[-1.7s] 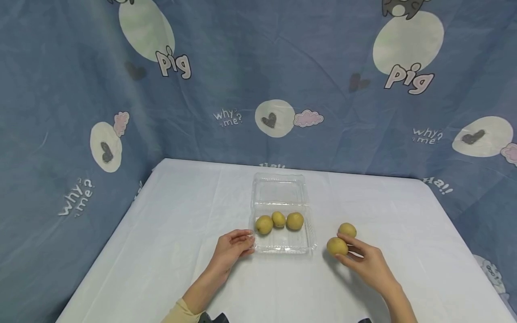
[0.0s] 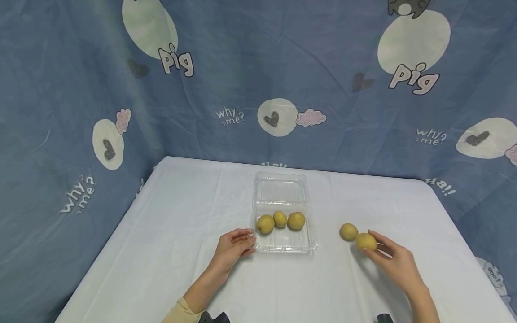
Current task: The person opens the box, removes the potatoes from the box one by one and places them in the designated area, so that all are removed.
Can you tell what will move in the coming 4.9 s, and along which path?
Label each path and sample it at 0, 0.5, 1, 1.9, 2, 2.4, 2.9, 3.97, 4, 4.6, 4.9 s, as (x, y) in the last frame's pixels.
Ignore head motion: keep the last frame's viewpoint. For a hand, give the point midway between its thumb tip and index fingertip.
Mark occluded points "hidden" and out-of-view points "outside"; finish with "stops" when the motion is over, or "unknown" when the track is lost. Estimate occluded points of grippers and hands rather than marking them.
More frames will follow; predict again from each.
right hand: (357, 240) (361, 236) (361, 230) (359, 229) (359, 229) (357, 229) (358, 229) (363, 230) (363, 230) (368, 235) (371, 240)

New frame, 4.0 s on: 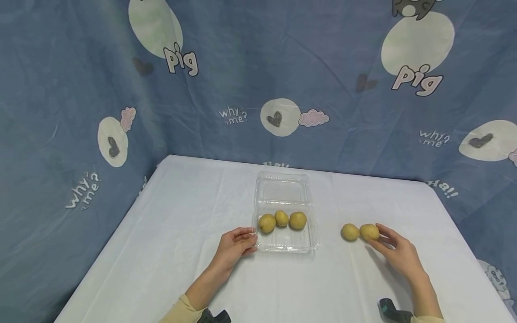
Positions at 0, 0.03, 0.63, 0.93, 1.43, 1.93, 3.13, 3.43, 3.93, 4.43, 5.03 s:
right hand: (364, 231) (364, 231) (370, 236) (372, 240) (367, 246) (357, 247) (329, 246) (324, 243) (316, 240) (309, 236) (298, 231)

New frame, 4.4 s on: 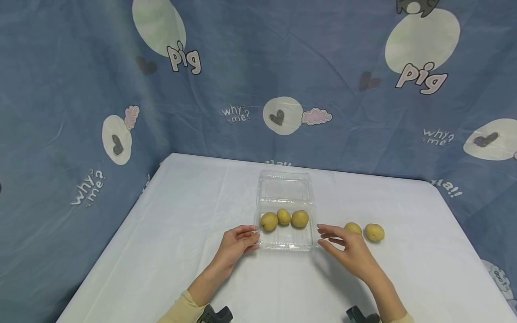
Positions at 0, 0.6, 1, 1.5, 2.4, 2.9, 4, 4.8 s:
right hand: (311, 234) (300, 229) (295, 227) (289, 224) (289, 218) (288, 221) (283, 226) (284, 226)

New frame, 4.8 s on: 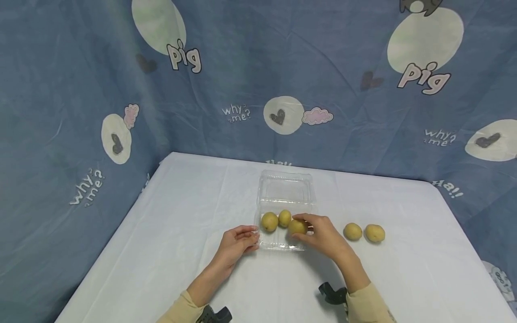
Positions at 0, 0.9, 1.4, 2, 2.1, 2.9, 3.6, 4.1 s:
yellow potato: (296, 229) (306, 232) (308, 233) (314, 233) (315, 233) (323, 235) (328, 240) (332, 243)
right hand: (285, 227) (293, 230) (296, 231) (302, 231) (303, 231) (310, 232) (316, 237) (320, 240)

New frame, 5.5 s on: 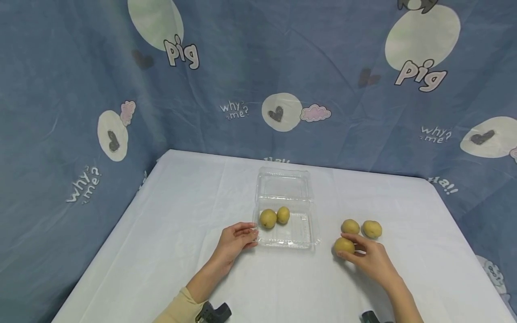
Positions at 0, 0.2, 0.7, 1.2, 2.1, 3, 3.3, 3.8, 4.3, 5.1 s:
yellow potato: (344, 248) (345, 248) (349, 248) (349, 248) (352, 245) (355, 243) stops
right hand: (331, 243) (333, 243) (336, 244) (336, 243) (341, 241) (347, 240) (350, 240) (356, 243) (356, 257) (338, 258)

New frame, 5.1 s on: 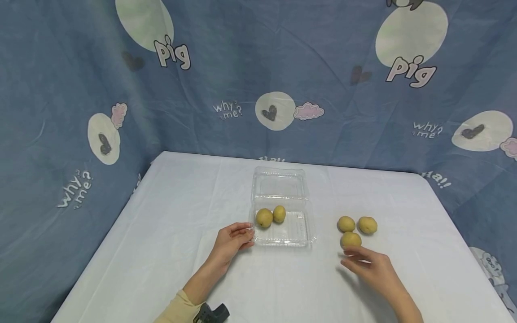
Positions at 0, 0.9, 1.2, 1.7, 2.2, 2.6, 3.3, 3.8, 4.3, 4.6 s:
right hand: (335, 255) (314, 241) (310, 238) (305, 236) (298, 233) (293, 232) (290, 232) (284, 228) (276, 221) (274, 216)

